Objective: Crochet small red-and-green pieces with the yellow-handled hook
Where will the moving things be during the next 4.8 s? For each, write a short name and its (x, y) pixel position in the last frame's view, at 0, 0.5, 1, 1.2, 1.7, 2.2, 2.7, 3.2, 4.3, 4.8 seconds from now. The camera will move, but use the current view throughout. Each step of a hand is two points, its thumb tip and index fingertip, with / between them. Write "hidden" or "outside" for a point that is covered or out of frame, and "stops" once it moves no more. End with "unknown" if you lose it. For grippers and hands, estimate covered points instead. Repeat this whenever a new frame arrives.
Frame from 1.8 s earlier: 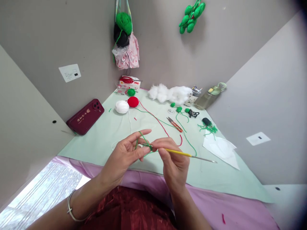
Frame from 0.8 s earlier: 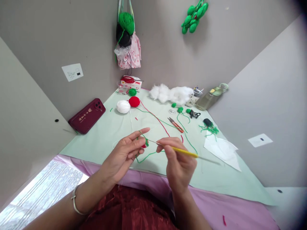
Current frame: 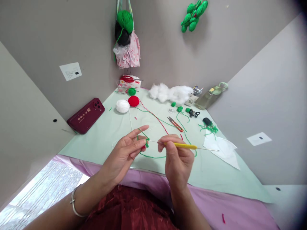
yellow-handled crochet hook: (183, 146) (170, 160) (186, 144) (177, 146) (179, 142) (165, 164) (177, 144) (189, 142) (168, 178) (180, 160)
small red, white and green crochet piece: (144, 146) (149, 152) (146, 146) (153, 148) (149, 154) (149, 154) (151, 155) (145, 148) (153, 144) (152, 143)
left hand: (150, 140)/(150, 128) (153, 140)/(153, 132) (151, 140)/(152, 131) (155, 144)/(155, 133) (155, 143)/(154, 131) (156, 142)/(155, 131) (158, 147)/(157, 138) (150, 137)/(148, 128) (150, 139)/(148, 129) (152, 142)/(152, 135)
right hand: (166, 142)/(159, 142) (158, 147)/(153, 143) (169, 141)/(161, 142) (160, 141)/(154, 142) (167, 140)/(159, 142) (157, 147)/(151, 142) (160, 140)/(154, 139) (176, 139)/(171, 141) (157, 155)/(154, 151) (163, 150)/(160, 148)

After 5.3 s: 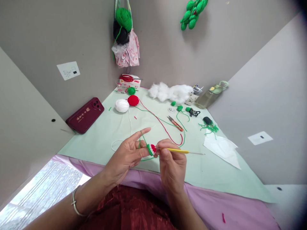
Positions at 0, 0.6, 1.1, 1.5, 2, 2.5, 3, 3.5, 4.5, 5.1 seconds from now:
yellow-handled crochet hook: (177, 151) (171, 146) (175, 146) (185, 147) (180, 151) (175, 159) (136, 105) (139, 98) (163, 143) (172, 151)
small red, white and green crochet piece: (151, 149) (153, 150) (150, 150) (149, 150) (156, 151) (151, 160) (122, 117) (125, 110) (145, 146) (154, 145)
orange thread snips: (176, 124) (176, 124) (176, 124) (176, 124) (176, 124) (176, 124) (173, 120) (166, 107) (153, 129) (153, 129)
left hand: (155, 148)/(150, 128) (154, 153)/(153, 129) (153, 147)/(154, 131) (151, 149)/(157, 137) (153, 145)/(156, 136) (156, 148)/(154, 154) (126, 109)/(122, 113) (128, 103)/(123, 106) (149, 134)/(146, 140) (155, 148)/(152, 141)
right hand: (163, 147)/(159, 147) (164, 146)/(160, 147) (167, 145)/(162, 148) (177, 145)/(172, 150) (163, 147)/(159, 146) (156, 152)/(151, 149) (171, 120)/(174, 116) (170, 107)/(163, 106) (153, 143)/(147, 132) (155, 148)/(158, 143)

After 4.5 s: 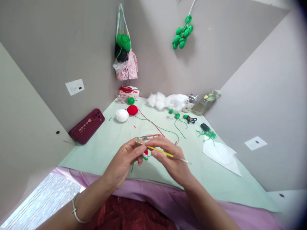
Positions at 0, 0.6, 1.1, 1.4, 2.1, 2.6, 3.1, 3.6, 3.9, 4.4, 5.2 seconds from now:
yellow-handled crochet hook: (161, 151) (170, 159) (168, 166) (170, 166) (170, 160) (166, 158) stops
small red, white and green crochet piece: (145, 155) (153, 153) (151, 160) (153, 164) (155, 166) (152, 166) (153, 163) (154, 165) (156, 169) (158, 167) (152, 156)
left hand: (148, 143)/(146, 149) (154, 156)/(151, 150) (143, 151)/(143, 154) (155, 165)/(152, 162) (146, 156)/(144, 159) (147, 155)/(144, 160) (149, 153)/(145, 156) (148, 154)/(145, 155) (141, 160)/(144, 154) (130, 139)/(130, 149) (148, 156)/(151, 156)
right hand: (152, 151)/(146, 141) (154, 156)/(157, 152) (153, 163)/(156, 160) (153, 167)/(157, 164) (157, 163)/(161, 162) (155, 161)/(159, 161) (156, 159)/(159, 159) (157, 160)/(160, 160) (159, 162)/(162, 161) (162, 162)/(164, 161) (151, 159)/(154, 155)

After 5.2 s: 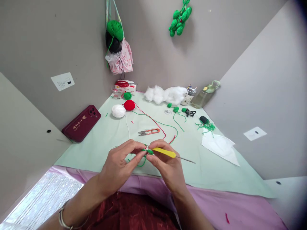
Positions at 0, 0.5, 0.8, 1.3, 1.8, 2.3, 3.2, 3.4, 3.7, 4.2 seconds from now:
yellow-handled crochet hook: (165, 152) (163, 155) (163, 156) (164, 159) (165, 158) (167, 162) (165, 169) (166, 171) (173, 171) (169, 192)
small red, white and green crochet piece: (149, 151) (148, 151) (146, 152) (146, 154) (147, 153) (149, 159) (149, 155) (149, 155) (150, 155) (145, 150)
left hand: (144, 152)/(147, 151) (143, 153)/(148, 151) (143, 150)/(144, 152) (143, 150)/(145, 152) (147, 152)/(142, 148) (129, 126)/(137, 148) (154, 157)/(154, 140) (152, 156)/(152, 135) (151, 154)/(150, 135) (148, 148)/(145, 133)
right hand: (147, 154)/(151, 150) (150, 149)/(148, 149) (148, 155)/(147, 152) (152, 154)/(147, 153) (148, 153)/(152, 152) (151, 158)/(155, 159) (153, 159)/(149, 151) (155, 158)/(150, 151) (157, 156)/(151, 152) (155, 164)/(147, 159)

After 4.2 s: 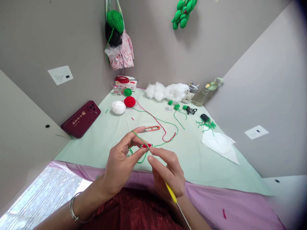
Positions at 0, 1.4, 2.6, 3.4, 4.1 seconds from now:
yellow-handled crochet hook: (169, 189) (181, 190) (173, 180) (170, 176) (175, 182)
right hand: (155, 161)/(148, 156) (160, 163)/(150, 163) (154, 159)/(143, 157) (154, 161)/(147, 157) (157, 163)/(152, 155)

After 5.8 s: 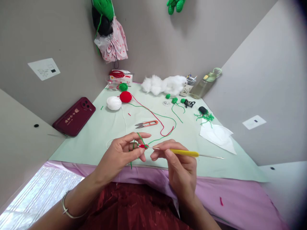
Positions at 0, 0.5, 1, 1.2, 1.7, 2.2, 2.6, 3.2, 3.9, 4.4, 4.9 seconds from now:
yellow-handled crochet hook: (183, 153) (183, 149) (179, 143) (177, 144) (180, 144) (179, 139) (176, 138) (171, 137) (199, 160) (191, 150) (187, 158)
small red, white and green crochet piece: (143, 147) (146, 150) (148, 151) (149, 152) (148, 155) (150, 157) (152, 163) (151, 162) (156, 154) (154, 153) (153, 150)
left hand: (147, 148)/(150, 136) (149, 148)/(152, 135) (151, 149)/(153, 136) (152, 152)/(153, 136) (153, 151)/(154, 131) (152, 156)/(151, 156) (157, 162)/(153, 161) (156, 163)/(151, 166) (155, 154)/(151, 157) (155, 151)/(151, 145) (154, 148)/(153, 135)
right hand: (167, 150)/(159, 149) (168, 148)/(160, 149) (167, 145)/(161, 147) (166, 144)/(160, 147) (168, 145)/(163, 147) (170, 141)/(165, 148) (167, 141)/(165, 150) (164, 140)/(161, 152) (178, 154)/(174, 156) (173, 148)/(169, 151) (164, 148)/(160, 147)

